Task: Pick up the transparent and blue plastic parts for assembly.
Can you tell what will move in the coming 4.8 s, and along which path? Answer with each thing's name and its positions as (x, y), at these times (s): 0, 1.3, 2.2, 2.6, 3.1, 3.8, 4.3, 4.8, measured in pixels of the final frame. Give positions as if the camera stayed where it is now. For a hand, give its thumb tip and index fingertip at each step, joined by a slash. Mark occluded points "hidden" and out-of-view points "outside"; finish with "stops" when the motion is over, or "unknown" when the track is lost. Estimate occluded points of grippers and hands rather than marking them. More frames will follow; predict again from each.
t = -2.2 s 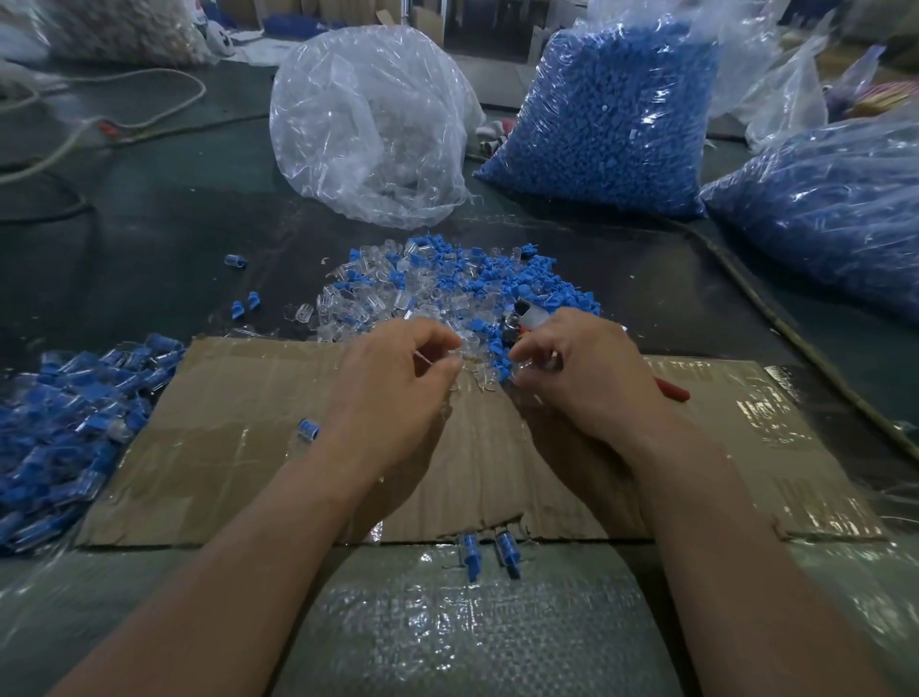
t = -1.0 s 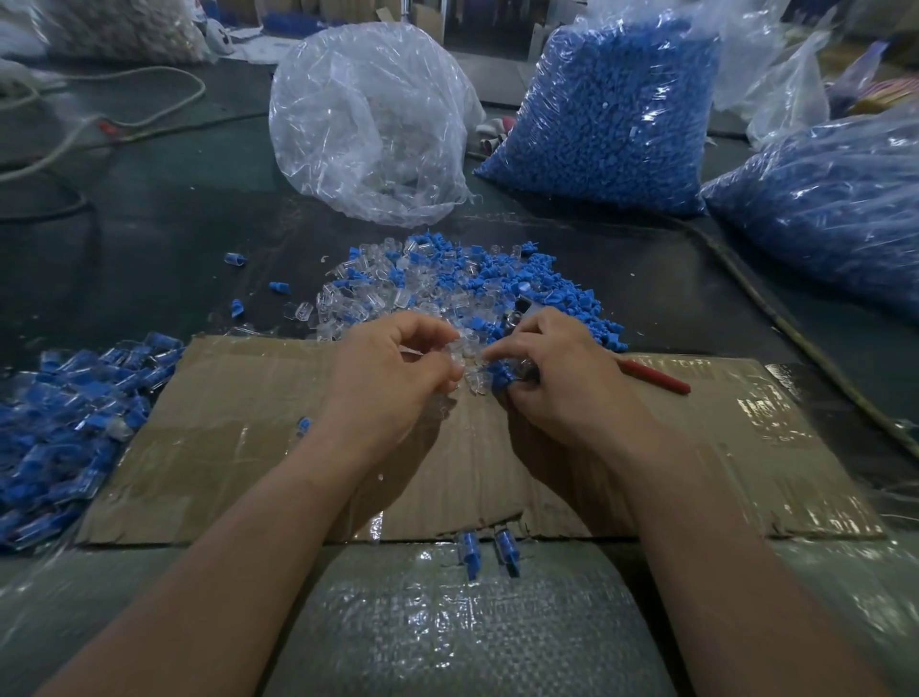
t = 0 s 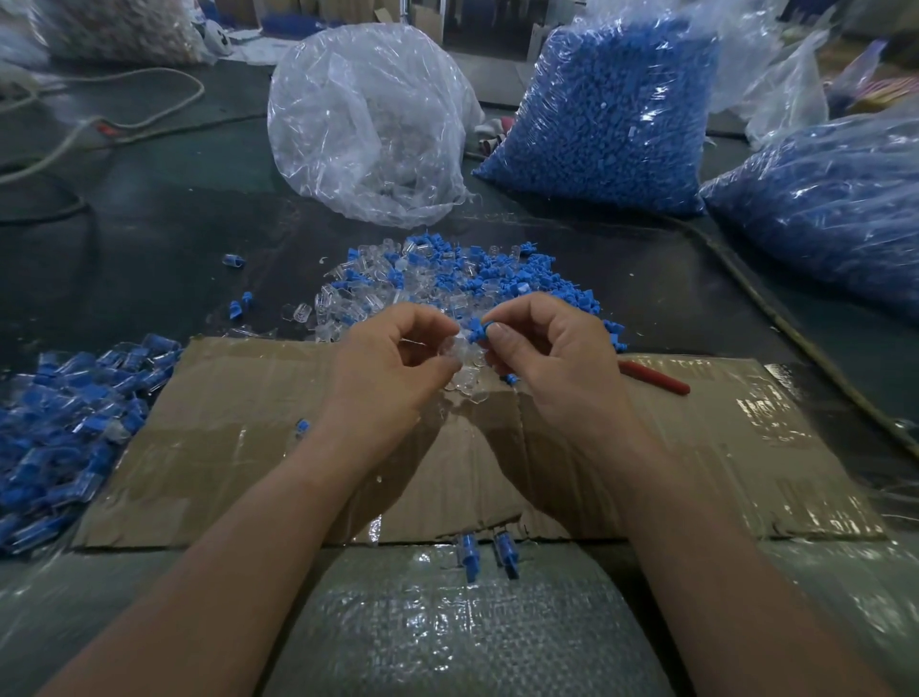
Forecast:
blue plastic insert: (475, 329) (484, 347) (475, 345) (466, 351) (476, 347) (475, 349) (471, 359) (470, 363)
left hand: (464, 359)/(466, 329) (476, 369)/(482, 356) (472, 357)/(471, 345) (466, 361)/(459, 355) (461, 370)/(458, 345) (466, 379)/(469, 357) (467, 376)/(465, 366) (469, 380)/(466, 369)
right hand: (480, 331)/(477, 326) (468, 369)/(463, 335) (474, 372)/(463, 327) (455, 385)/(459, 339) (462, 364)/(463, 315) (471, 357)/(467, 320) (468, 364)/(460, 332) (467, 368)/(457, 335)

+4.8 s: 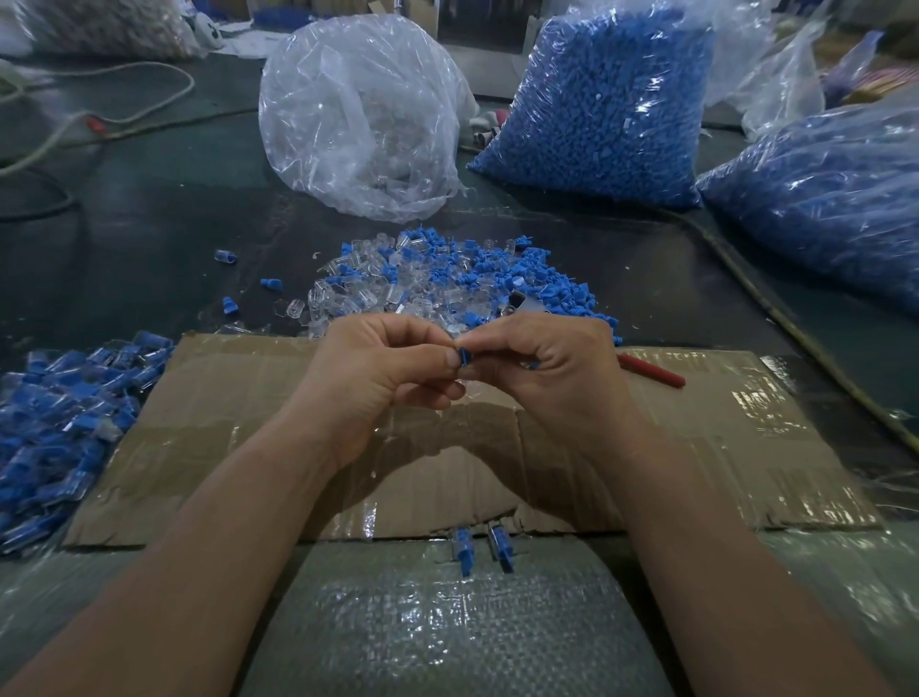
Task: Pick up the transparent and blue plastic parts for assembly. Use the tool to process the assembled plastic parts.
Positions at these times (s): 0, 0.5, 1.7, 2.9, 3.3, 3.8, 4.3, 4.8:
pliers with red and yellow handles: (636, 365) (636, 365) (529, 303) (480, 339) (528, 300) (562, 321) (559, 339) (550, 337)
transparent plastic cap: (457, 355) (454, 349) (418, 310) (409, 314) (399, 299) (473, 536) (475, 523) (475, 523)
blue plastic insert: (464, 356) (461, 349) (424, 304) (413, 306) (405, 294) (477, 528) (487, 513) (487, 513)
transparent plastic cap: hidden hidden hidden hidden hidden hidden (455, 369) (447, 344)
left hand: (462, 373)/(459, 363) (459, 366)/(460, 359) (421, 316)/(418, 308) (419, 308)/(412, 304) (404, 305)/(401, 297) (504, 511)/(514, 495) (471, 374)/(477, 323) (452, 345)/(462, 340)
right hand: (461, 361)/(450, 329) (490, 340)/(504, 295) (547, 340)/(540, 311) (493, 370)/(488, 350) (546, 346)/(526, 295) (539, 351)/(580, 313) (526, 372)/(580, 336) (517, 374)/(571, 330)

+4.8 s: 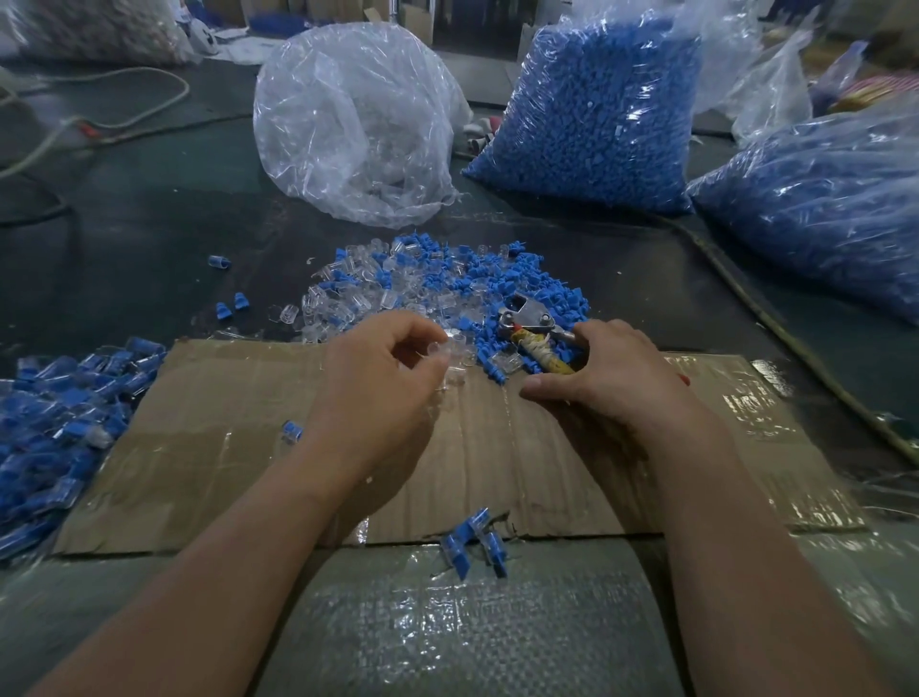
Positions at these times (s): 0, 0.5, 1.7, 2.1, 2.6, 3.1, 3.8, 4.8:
pliers with red and yellow handles: (543, 342) (615, 354) (615, 354) (615, 354) (615, 354) (615, 354) (615, 354) (541, 325)
blue plastic insert: hidden (486, 364) (469, 326) (463, 351) (458, 348) (464, 348) (458, 356) (451, 349)
left hand: (446, 351)/(455, 345) (430, 342)/(454, 311) (456, 364)/(457, 335) (455, 369)/(461, 342) (452, 360)/(465, 335) (456, 356)/(454, 345) (454, 366)/(453, 362) (444, 361)/(440, 350)
right hand: (510, 379)/(564, 335) (470, 364)/(474, 339) (473, 323)/(477, 320) (457, 351)/(465, 361) (442, 367)/(445, 332) (456, 371)/(451, 334) (448, 363)/(441, 320) (498, 333)/(519, 281)

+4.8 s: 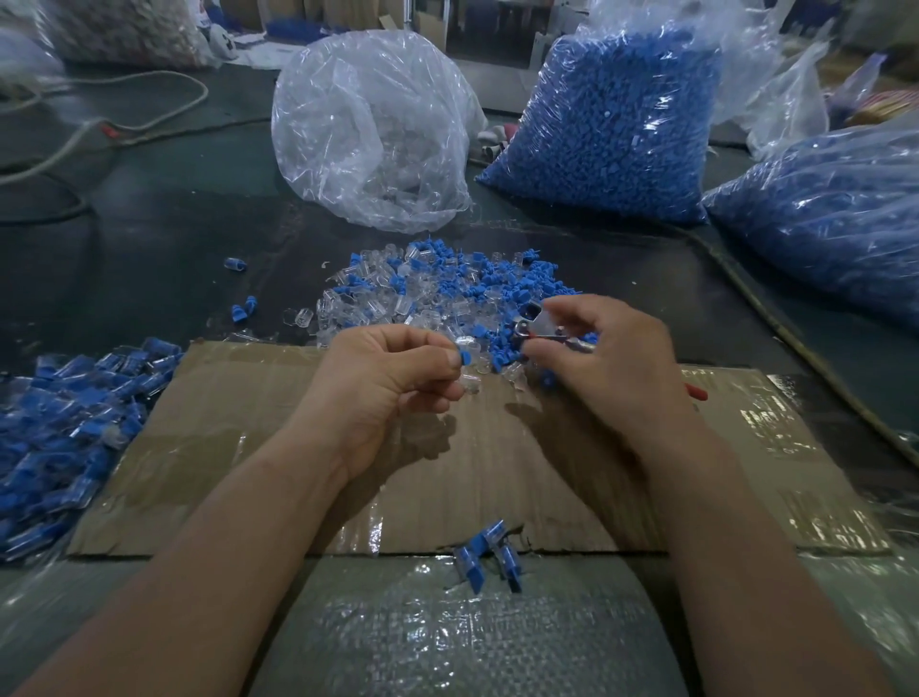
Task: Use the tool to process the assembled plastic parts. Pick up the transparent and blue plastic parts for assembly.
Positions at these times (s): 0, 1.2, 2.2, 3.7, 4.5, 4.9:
pliers with red and yellow handles: (560, 335) (511, 330) (490, 353) (559, 353) (638, 371) (638, 371)
transparent plastic cap: (458, 356) (421, 316) (419, 322) (506, 504) stops
blue plastic insert: (465, 356) (426, 309) hidden (523, 509) stops
transparent plastic cap: hidden hidden hidden (448, 384) (457, 354) (454, 358)
left hand: (462, 369)/(457, 358) (421, 321)/(422, 312) (423, 322)/(422, 320) (470, 387)/(466, 353) (469, 351)/(469, 352) (463, 370)/(460, 342)
right hand: (514, 342)/(536, 290) (539, 368)/(514, 320) (491, 383)/(483, 345) (525, 382)/(569, 352) (481, 369)/(496, 333) (503, 345)/(494, 344)

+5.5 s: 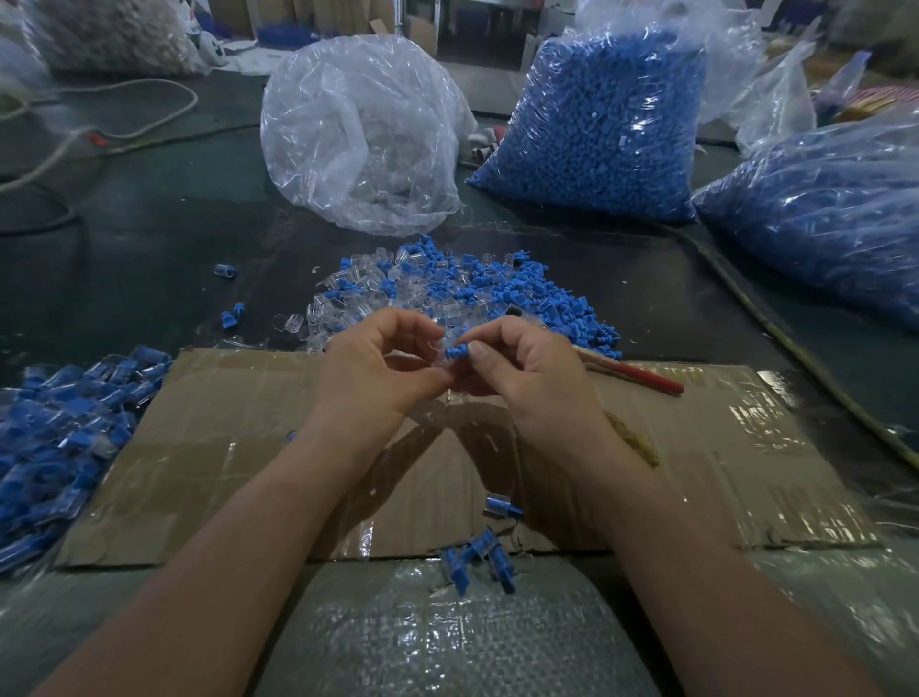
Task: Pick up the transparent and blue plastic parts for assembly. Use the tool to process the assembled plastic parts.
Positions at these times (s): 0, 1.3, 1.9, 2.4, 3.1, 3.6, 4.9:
pliers with red and yellow handles: (606, 364) (606, 364) (606, 364) (606, 364) (606, 364) (606, 364) (553, 337)
blue plastic insert: (457, 351) (461, 362) (464, 354) (459, 363) (461, 359) (457, 369) (445, 349)
left hand: (452, 380)/(445, 335) (478, 375)/(473, 342) (463, 366)/(462, 351) (457, 374)/(460, 362) (454, 376)/(460, 362) (456, 385)/(453, 374) (440, 363)/(436, 352)
right hand: (461, 348)/(451, 349) (466, 368)/(445, 350) (465, 382)/(454, 346) (454, 375)/(445, 323) (462, 368)/(457, 319) (459, 376)/(449, 337) (566, 374)/(576, 338)

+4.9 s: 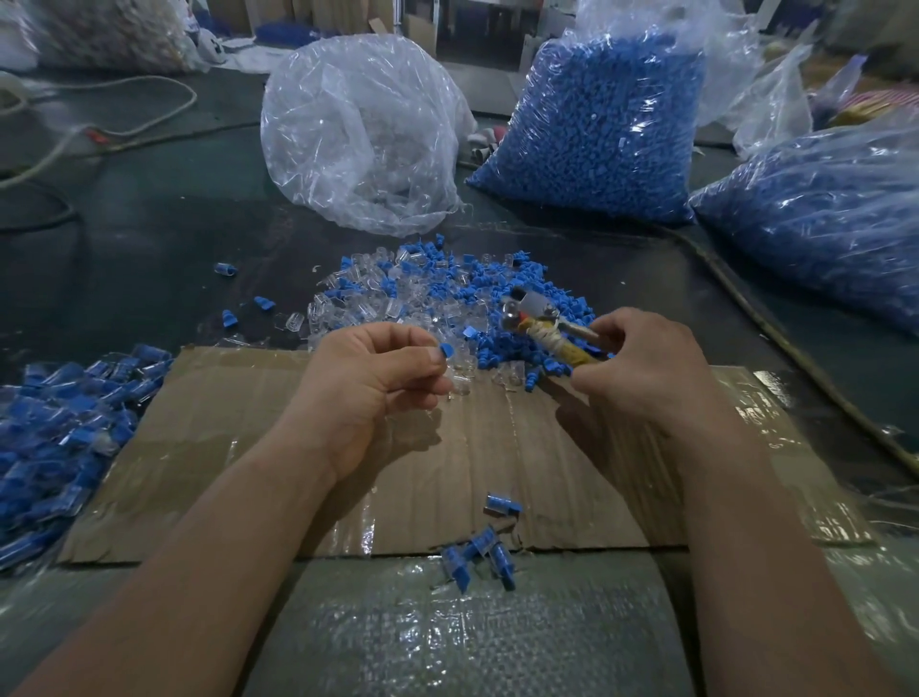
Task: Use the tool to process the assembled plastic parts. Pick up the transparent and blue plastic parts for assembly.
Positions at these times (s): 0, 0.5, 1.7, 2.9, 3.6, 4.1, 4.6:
pliers with red and yellow handles: (554, 338) (526, 322) (487, 350) (569, 340) (550, 352) (540, 333) (540, 333)
transparent plastic cap: (439, 352) (413, 321) (415, 324) (512, 536) stops
blue plastic insert: (447, 349) (417, 314) (422, 317) (520, 553) stops
transparent plastic cap: hidden hidden hidden (455, 384) (455, 384) (452, 390) (449, 361)
blue plastic insert: (531, 379) (531, 379) (531, 379) (531, 379) (531, 379) (531, 379) (530, 343)
left hand: (442, 364)/(438, 352) (419, 328)/(412, 318) (427, 324)/(419, 317) (512, 497)/(514, 495) (467, 384)/(468, 343) (455, 366)/(453, 383) (438, 354)/(461, 352)
right hand: (566, 375)/(576, 339) (536, 350)/(534, 315) (487, 374)/(497, 355) (542, 365)/(592, 337) (525, 382)/(576, 348) (532, 368)/(523, 343) (529, 342)/(525, 333)

